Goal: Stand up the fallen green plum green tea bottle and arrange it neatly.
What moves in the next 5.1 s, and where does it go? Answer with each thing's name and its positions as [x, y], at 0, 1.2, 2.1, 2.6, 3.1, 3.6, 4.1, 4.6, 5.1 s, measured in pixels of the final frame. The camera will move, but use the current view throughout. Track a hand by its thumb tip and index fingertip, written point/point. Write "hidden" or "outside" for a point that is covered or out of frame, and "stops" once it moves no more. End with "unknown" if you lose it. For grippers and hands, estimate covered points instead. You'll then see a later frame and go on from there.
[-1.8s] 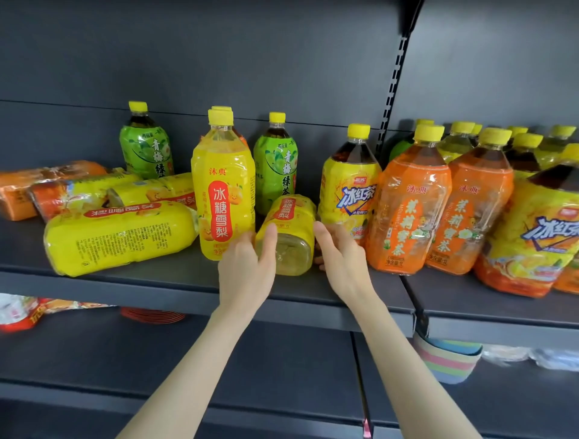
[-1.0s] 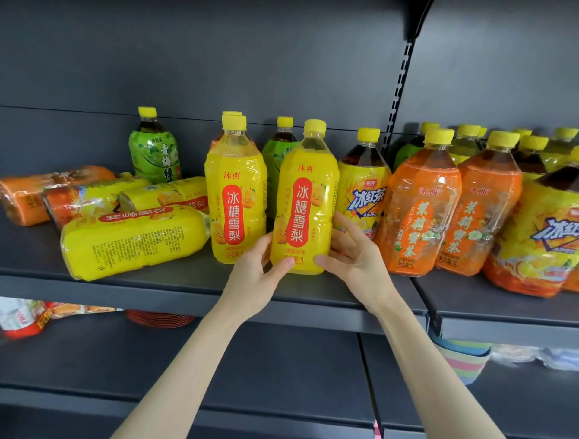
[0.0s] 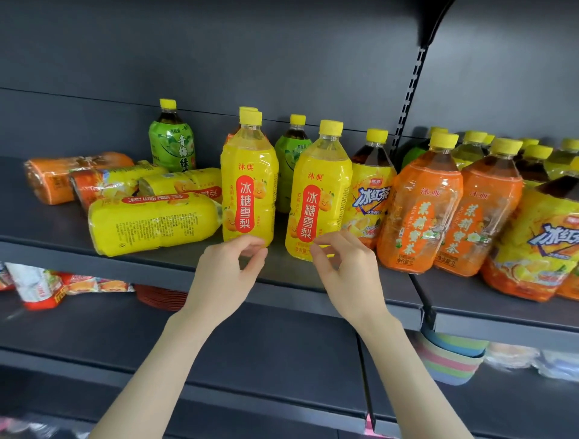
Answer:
yellow rock sugar pear bottle: [156, 223] [134, 220] [177, 184] [187, 181] [192, 173] stops
yellow rock sugar pear bottle: [181, 184] [181, 184] [181, 184] [181, 184] [145, 202] [144, 205] [109, 188] [135, 181] [151, 175]
left hand: [265, 249]/[267, 238] [98, 202]/[115, 205] [156, 228]/[160, 198] [160, 193]/[150, 164] [116, 209]/[111, 179] [133, 200]/[117, 175] [72, 203]/[66, 173] [101, 211]/[120, 182] [127, 204]/[132, 182]
right hand: [313, 245]/[311, 241] [134, 202]/[194, 202] [154, 202]/[204, 172] [168, 202]/[217, 182] [173, 206]/[216, 183] [174, 209]/[217, 187] [121, 195]/[152, 184] [104, 189]/[153, 150] [140, 195]/[170, 166]

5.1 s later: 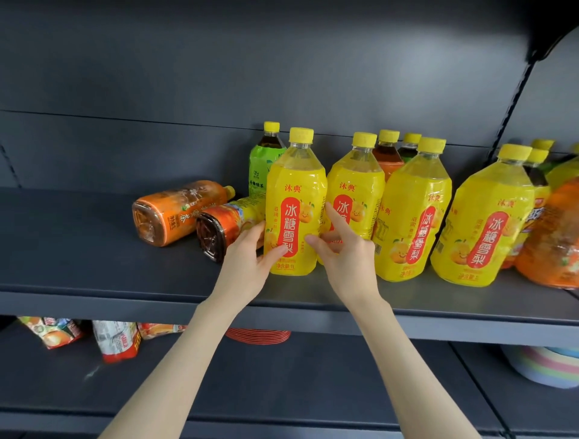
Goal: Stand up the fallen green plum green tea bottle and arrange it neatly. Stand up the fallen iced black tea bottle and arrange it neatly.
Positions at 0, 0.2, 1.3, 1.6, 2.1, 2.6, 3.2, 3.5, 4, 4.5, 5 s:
orange jasmine honey tea bottle: [179, 212] [179, 212] [179, 212] [170, 208] [188, 214] [166, 190] [157, 176] [160, 172] [157, 166] stops
iced black tea bottle: [229, 226] [229, 226] [229, 226] [229, 226] [229, 226] [229, 226] [229, 226] [229, 226] [229, 226] [230, 227] [206, 214]
left hand: [288, 244]/[275, 217] [290, 243]/[274, 219] [160, 208]/[165, 204] [157, 193]/[157, 185] [198, 205]/[180, 182] [163, 194]/[150, 166] [156, 201]/[154, 168] [166, 197]/[163, 167] [186, 191]/[187, 209] [215, 197]/[219, 217] [170, 219]/[196, 222]
right hand: [307, 233]/[329, 199] [308, 234]/[329, 201] [217, 200]/[216, 201] [195, 191]/[200, 194] [206, 199]/[209, 204] [194, 197]/[210, 193] [163, 172]/[180, 140] [174, 170]/[181, 140] [212, 189]/[223, 178] [226, 208]/[249, 212] [177, 221]/[227, 208]

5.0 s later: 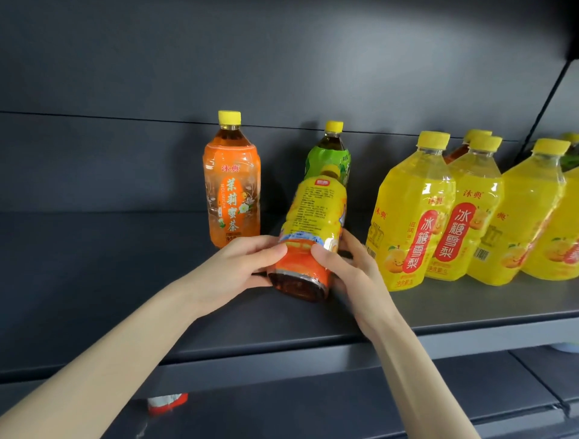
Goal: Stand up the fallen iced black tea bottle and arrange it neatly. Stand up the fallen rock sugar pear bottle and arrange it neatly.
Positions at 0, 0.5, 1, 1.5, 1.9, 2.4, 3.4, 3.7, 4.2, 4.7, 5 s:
yellow rock sugar pear bottle: [465, 215] [465, 215] [465, 215] [465, 215] [465, 215] [465, 215] [453, 218] [454, 222] [462, 233] [545, 254] outside
yellow rock sugar pear bottle: [412, 219] [412, 219] [412, 219] [412, 219] [412, 219] [412, 219] [407, 224] [392, 227] [396, 231] [479, 252] outside
iced black tea bottle: [310, 235] [283, 214] [285, 213] [283, 212] [283, 212] [271, 214] stops
left hand: [287, 248]/[300, 245] [277, 191]/[276, 183] [280, 194]/[264, 157] [275, 192]/[259, 155] [275, 206]/[253, 170] [371, 246]/[371, 250] [439, 204]/[386, 184] [421, 206]/[363, 186] [417, 234]/[386, 223] [509, 254]/[464, 238] outside
right hand: [304, 251]/[326, 225] [266, 272]/[299, 199] [277, 253]/[301, 203] [268, 253]/[303, 200] [282, 254]/[305, 206] [420, 260]/[411, 254] [467, 197]/[505, 163] [449, 207]/[491, 166] [491, 227]/[476, 212] outside/[548, 226] outside

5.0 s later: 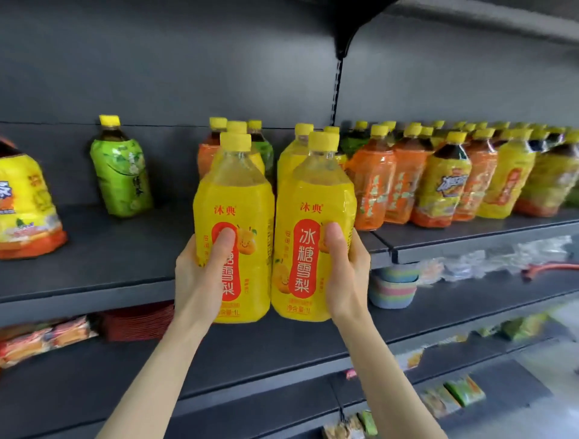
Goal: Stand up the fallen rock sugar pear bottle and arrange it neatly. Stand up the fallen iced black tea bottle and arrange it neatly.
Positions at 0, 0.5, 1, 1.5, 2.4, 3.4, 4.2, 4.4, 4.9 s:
yellow rock sugar pear bottle: [312, 235] [556, 286] outside [554, 189] [519, 183] [511, 182] stops
yellow rock sugar pear bottle: [234, 237] [456, 263] [529, 199] [529, 181] [507, 181] stops
iced black tea bottle: [550, 179] [550, 179] [550, 179] [550, 179] [550, 179] [554, 176] outside stops
iced black tea bottle: hidden hidden hidden hidden [534, 151] [534, 151] [534, 151] [532, 168] [578, 174]
left hand: [228, 226]/[232, 223] [481, 254]/[455, 250] [546, 189]/[531, 183] [553, 173]/[521, 172] [528, 177]/[493, 173] [573, 171]/[548, 155] [567, 155]/[545, 145] [546, 155]/[512, 147] outside/[548, 155]
right hand: [329, 224]/[316, 216] outside/[563, 269] outside outside/[570, 175] [568, 170]/[537, 173] [552, 173]/[549, 170] outside outside outside

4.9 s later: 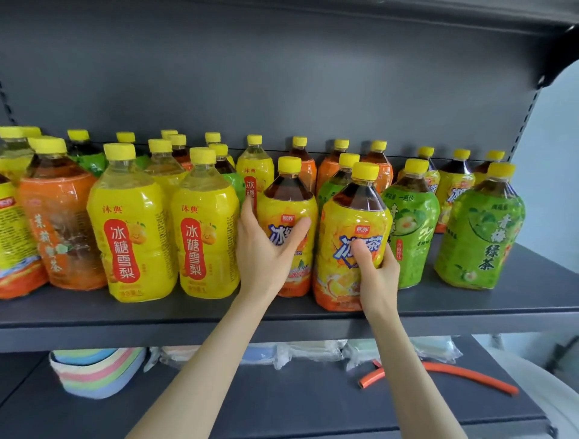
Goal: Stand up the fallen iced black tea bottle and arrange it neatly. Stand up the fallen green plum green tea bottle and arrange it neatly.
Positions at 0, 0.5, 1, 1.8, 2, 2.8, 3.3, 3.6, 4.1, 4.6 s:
iced black tea bottle: [352, 243] [388, 258] outside outside [578, 229] [544, 222] stops
iced black tea bottle: [286, 231] [304, 246] [569, 324] [555, 237] [528, 226] [496, 211] [492, 207] stops
left hand: [306, 219]/[249, 191] [327, 236]/[279, 206] outside/[525, 265] outside/[522, 211] [568, 218]/[495, 204] [502, 212]/[474, 195] [542, 221]/[515, 211] [559, 240]/[558, 240] [440, 241]/[410, 229] [446, 238]/[379, 218]
right hand: [353, 241]/[353, 235] [398, 253]/[390, 245] outside outside outside/[570, 225] [552, 224]/[551, 215] [574, 230]/[569, 216] outside [507, 232]/[512, 228] [480, 237]/[474, 225]

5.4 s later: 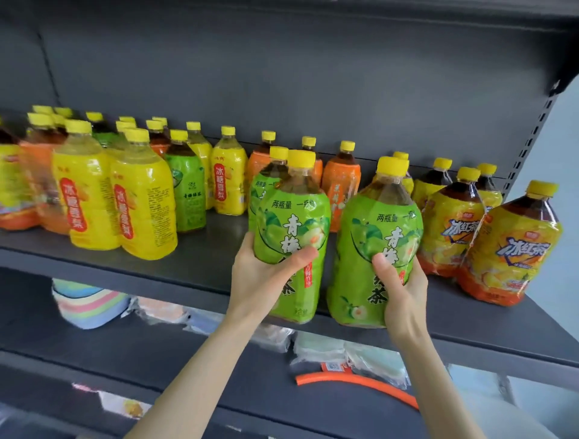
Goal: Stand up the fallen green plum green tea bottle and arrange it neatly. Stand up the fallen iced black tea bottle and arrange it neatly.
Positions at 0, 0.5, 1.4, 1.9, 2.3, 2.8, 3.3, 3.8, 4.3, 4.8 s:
green plum green tea bottle: [291, 243] outside outside outside outside outside outside stops
green plum green tea bottle: [375, 249] [84, 245] outside outside outside outside outside stops
iced black tea bottle: [11, 186] [11, 186] [11, 186] [11, 186] [11, 186] [11, 186] [11, 186] [4, 189] [16, 195] [22, 196]
iced black tea bottle: hidden hidden [52, 140] [52, 140] [52, 140] [52, 140] [52, 140] [52, 140] [52, 140] [54, 167]
left hand: [313, 253]/[285, 227] outside outside outside outside outside outside outside outside [48, 119]/[52, 120]
right hand: [374, 257]/[375, 238] [63, 253]/[108, 230] outside outside outside outside outside/[20, 136] outside outside outside/[8, 144]

